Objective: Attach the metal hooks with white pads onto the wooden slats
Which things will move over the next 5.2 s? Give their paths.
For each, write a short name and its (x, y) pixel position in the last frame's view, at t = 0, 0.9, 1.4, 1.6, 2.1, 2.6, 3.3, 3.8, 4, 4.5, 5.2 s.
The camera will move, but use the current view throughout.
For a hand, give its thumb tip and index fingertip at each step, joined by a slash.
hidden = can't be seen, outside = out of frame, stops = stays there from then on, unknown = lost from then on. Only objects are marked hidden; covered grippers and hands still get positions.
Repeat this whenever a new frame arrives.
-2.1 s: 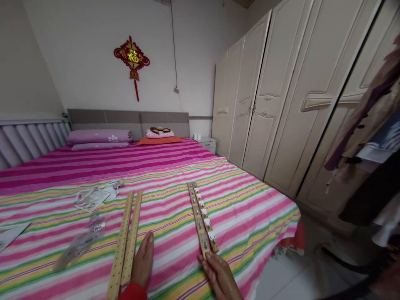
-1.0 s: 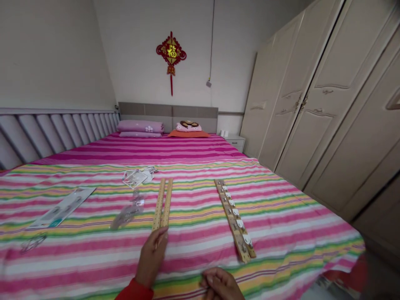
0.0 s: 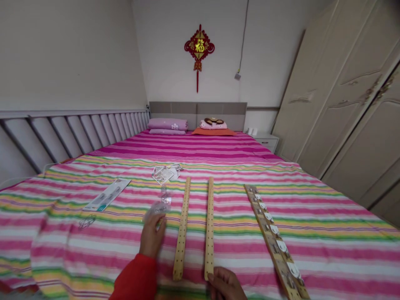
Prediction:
metal hook with clear pad: (150, 217) (182, 226) (210, 259) (217, 270) (215, 273) (212, 270) (212, 272) (217, 276) stops
left hand: (166, 220)/(167, 216) (179, 225)/(178, 222) (209, 256)/(206, 255) (213, 267)/(211, 264) (207, 264)/(206, 266) (209, 261)/(210, 267) (212, 263)/(209, 269) (217, 259)/(215, 273) (221, 254)/(216, 267) (216, 250)/(216, 268) (157, 203)/(152, 203)
right hand: (209, 271)/(209, 283) (222, 267)/(223, 273) (214, 260)/(214, 262) (221, 256)/(220, 260) (219, 259)/(218, 263) (217, 257)/(217, 263) (217, 262)/(218, 276) (219, 275)/(218, 284) (221, 276)/(221, 288) (219, 275)/(220, 285) (233, 270)/(226, 279)

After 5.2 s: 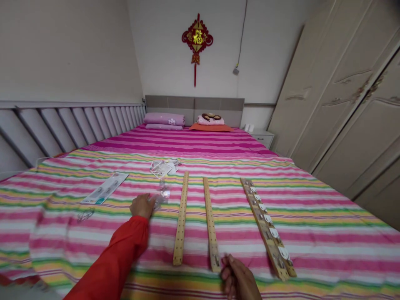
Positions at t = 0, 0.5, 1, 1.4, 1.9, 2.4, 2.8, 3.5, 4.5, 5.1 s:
metal hook with clear pad: hidden (153, 201) (153, 194) (156, 195) (154, 192) (207, 226) (234, 287) (223, 264) (213, 231) (212, 233)
left hand: (156, 195)/(150, 195) (152, 197)/(152, 197) (149, 191)/(146, 194) (155, 193)/(149, 195) (154, 187)/(149, 188) (197, 230)/(196, 229) (224, 294)/outside (219, 244)/(219, 235) (214, 229)/(210, 227) (209, 229)/(207, 226)
right hand: (228, 254)/(222, 263) (235, 253)/(228, 261) (235, 253)/(230, 259) (233, 254)/(231, 264) (233, 255)/(230, 260) (232, 239)/(221, 247) (231, 260)/(223, 275) (229, 256)/(228, 259) (216, 227)/(218, 229) (216, 229)/(217, 231)

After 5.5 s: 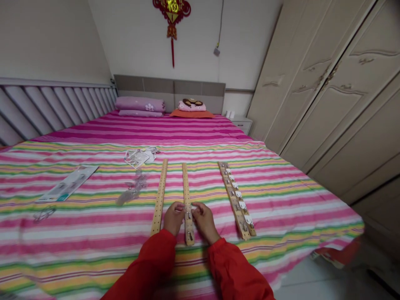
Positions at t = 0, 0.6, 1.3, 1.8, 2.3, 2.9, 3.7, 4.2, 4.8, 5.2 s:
metal hook with clear pad: hidden hidden hidden (127, 197) (131, 192) (135, 193) (138, 194) (140, 196) (181, 229) (187, 219)
left hand: (187, 209)/(185, 207) (188, 216)/(190, 207) (129, 203)/(126, 202) (131, 199)/(128, 200) (133, 194)/(131, 194) (132, 197)/(131, 198) (135, 198)/(133, 199) (137, 199)/(138, 198) (174, 223)/(179, 226) (181, 212)/(184, 206)
right hand: (193, 210)/(190, 205) (191, 216)/(185, 205) (194, 210)/(192, 209) (194, 210)/(192, 210) (194, 210)/(192, 210) (194, 211)/(192, 210) (194, 210)/(192, 210) (194, 211)/(192, 210) (184, 220)/(183, 224) (190, 214)/(191, 216)

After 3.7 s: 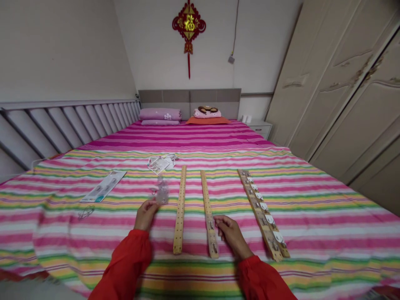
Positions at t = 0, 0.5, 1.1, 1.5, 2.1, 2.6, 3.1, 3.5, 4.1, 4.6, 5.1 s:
metal hook with clear pad: (161, 199) (165, 201) (207, 240) (212, 229) (208, 206) stops
left hand: (159, 203)/(157, 204) (162, 204)/(162, 203) (200, 233)/(206, 236) (206, 222)/(208, 215) (209, 203)/(205, 203) (207, 203)/(204, 203) (207, 204)/(203, 203) (208, 204)/(206, 203) (206, 208)/(209, 202) (177, 199)/(178, 196) (157, 204)/(157, 204)
right hand: (216, 220)/(214, 219) (216, 220)/(214, 219) (209, 230)/(207, 234) (214, 225)/(215, 226) (212, 203)/(213, 205) (212, 204)/(213, 206) (212, 204)/(213, 207) (211, 204)/(210, 202) (210, 207)/(204, 201) (212, 204)/(211, 198) (213, 203)/(211, 200)

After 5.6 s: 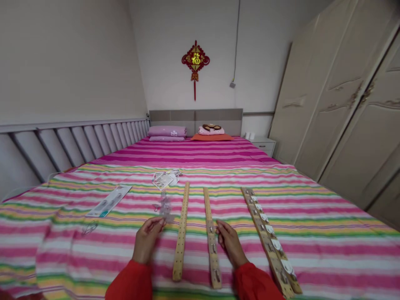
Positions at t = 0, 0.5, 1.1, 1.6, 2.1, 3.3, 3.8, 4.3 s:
metal hook with clear pad: (168, 219) (202, 238) (208, 248) (211, 215) (210, 211) (209, 215) stops
left hand: (165, 220)/(163, 218) (193, 245)/(198, 243) (203, 239)/(206, 230) (211, 215)/(208, 216) (207, 211)/(207, 213) (207, 214)/(208, 209) (210, 214)/(210, 208) (177, 214)/(176, 209)
right hand: (219, 223)/(216, 220) (215, 224)/(212, 228) (213, 244)/(213, 244) (215, 215)/(216, 218) (213, 212)/(215, 214) (212, 214)/(208, 208) (211, 212)/(208, 206) (214, 211)/(214, 207)

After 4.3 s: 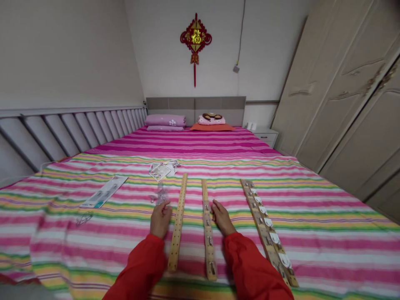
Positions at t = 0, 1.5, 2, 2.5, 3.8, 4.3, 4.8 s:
metal hook with clear pad: hidden (188, 206) (200, 205) (206, 193) (205, 197) stops
left hand: (173, 206)/(172, 201) (186, 211)/(184, 205) (200, 203)/(195, 201) (205, 190)/(203, 192) (204, 195)/(204, 192) unknown
right hand: (212, 203)/(211, 199) (214, 205)/(212, 205) (206, 203)/(206, 206) (208, 191)/(210, 194) (208, 194)/(207, 192) (206, 195)/(202, 191) (209, 193)/(206, 199)

